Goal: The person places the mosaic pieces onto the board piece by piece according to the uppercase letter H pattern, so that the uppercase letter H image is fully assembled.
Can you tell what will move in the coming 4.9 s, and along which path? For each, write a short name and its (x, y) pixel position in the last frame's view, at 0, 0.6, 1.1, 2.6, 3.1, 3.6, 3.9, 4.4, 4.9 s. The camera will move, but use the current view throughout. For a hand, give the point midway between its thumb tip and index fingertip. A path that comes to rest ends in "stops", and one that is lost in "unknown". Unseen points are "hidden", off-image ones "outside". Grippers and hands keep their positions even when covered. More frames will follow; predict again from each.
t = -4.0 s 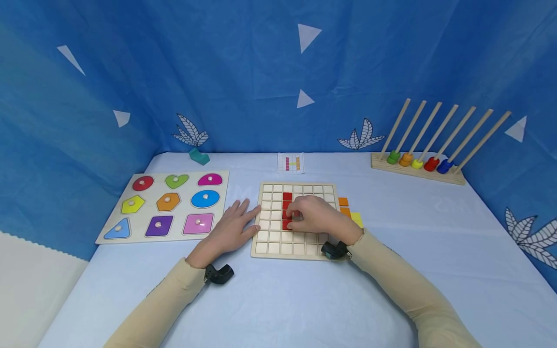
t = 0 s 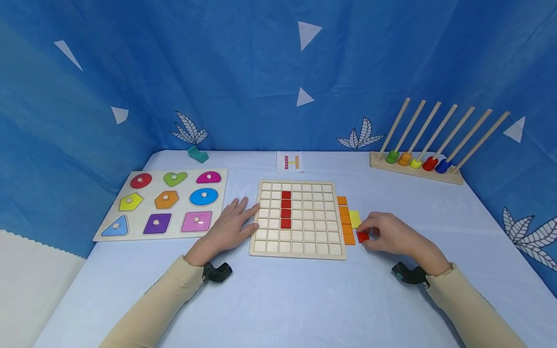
red square tile: (363, 236) (363, 234) (361, 233) (303, 225) (289, 226) (287, 228) (286, 229) stops
right hand: (361, 242) (361, 240) (360, 239) (301, 229) (286, 230) (284, 232) (283, 234) stops

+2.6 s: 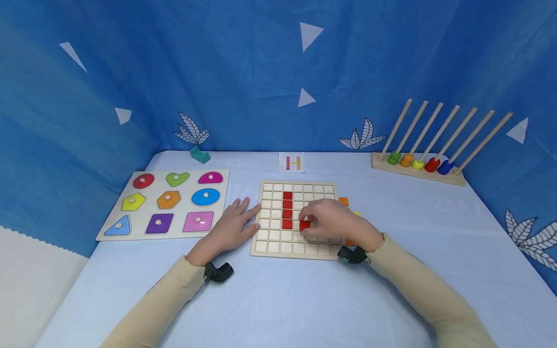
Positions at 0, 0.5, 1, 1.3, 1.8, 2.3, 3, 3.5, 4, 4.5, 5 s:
red square tile: (305, 225) (291, 227) (288, 228) (288, 229) (286, 232) stops
right hand: (302, 229) (287, 231) (285, 233) (285, 235) (287, 237) (286, 237) (287, 238) (287, 238) (293, 234) (328, 220) (352, 215)

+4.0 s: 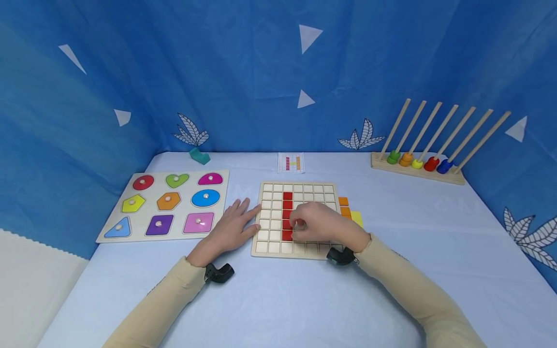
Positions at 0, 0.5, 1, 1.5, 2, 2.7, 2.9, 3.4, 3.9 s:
right hand: (294, 234) (329, 220) (353, 215) stops

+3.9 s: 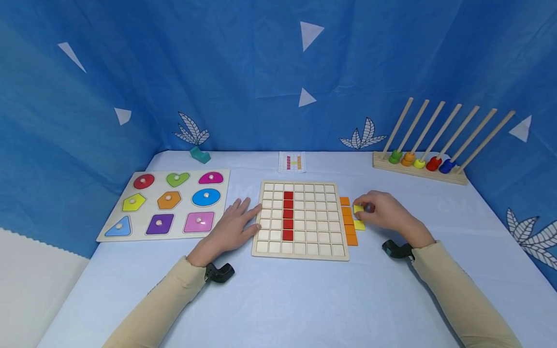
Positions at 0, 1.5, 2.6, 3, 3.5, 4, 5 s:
yellow square tile: (359, 209) (317, 207) (300, 212) stops
right hand: (355, 212) (314, 212) (297, 216) (297, 217) (298, 217) (317, 210) (355, 217)

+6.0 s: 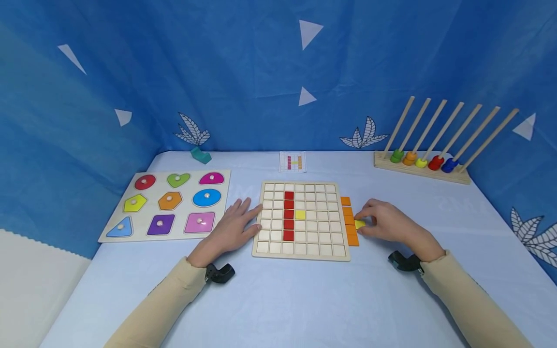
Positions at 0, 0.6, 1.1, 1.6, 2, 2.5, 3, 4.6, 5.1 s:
yellow square tile: (359, 224) (361, 221) (362, 221) (362, 221) (361, 219) (351, 214) (334, 209) (312, 212) (311, 212)
right hand: (358, 228) (360, 226) (360, 226) (359, 225) (359, 223) (348, 218) (332, 214) (308, 216) (307, 216)

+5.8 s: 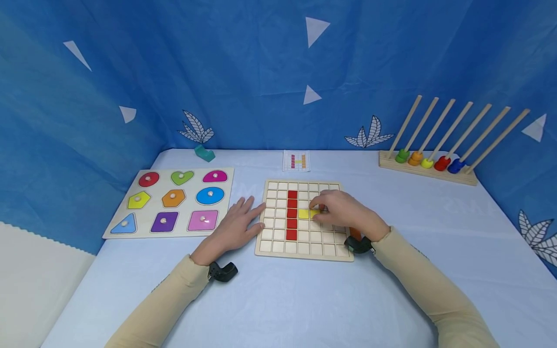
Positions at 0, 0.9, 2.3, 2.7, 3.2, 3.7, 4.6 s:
right hand: (312, 215) (345, 199) (348, 200) (347, 200) (347, 200) (348, 200) (341, 198)

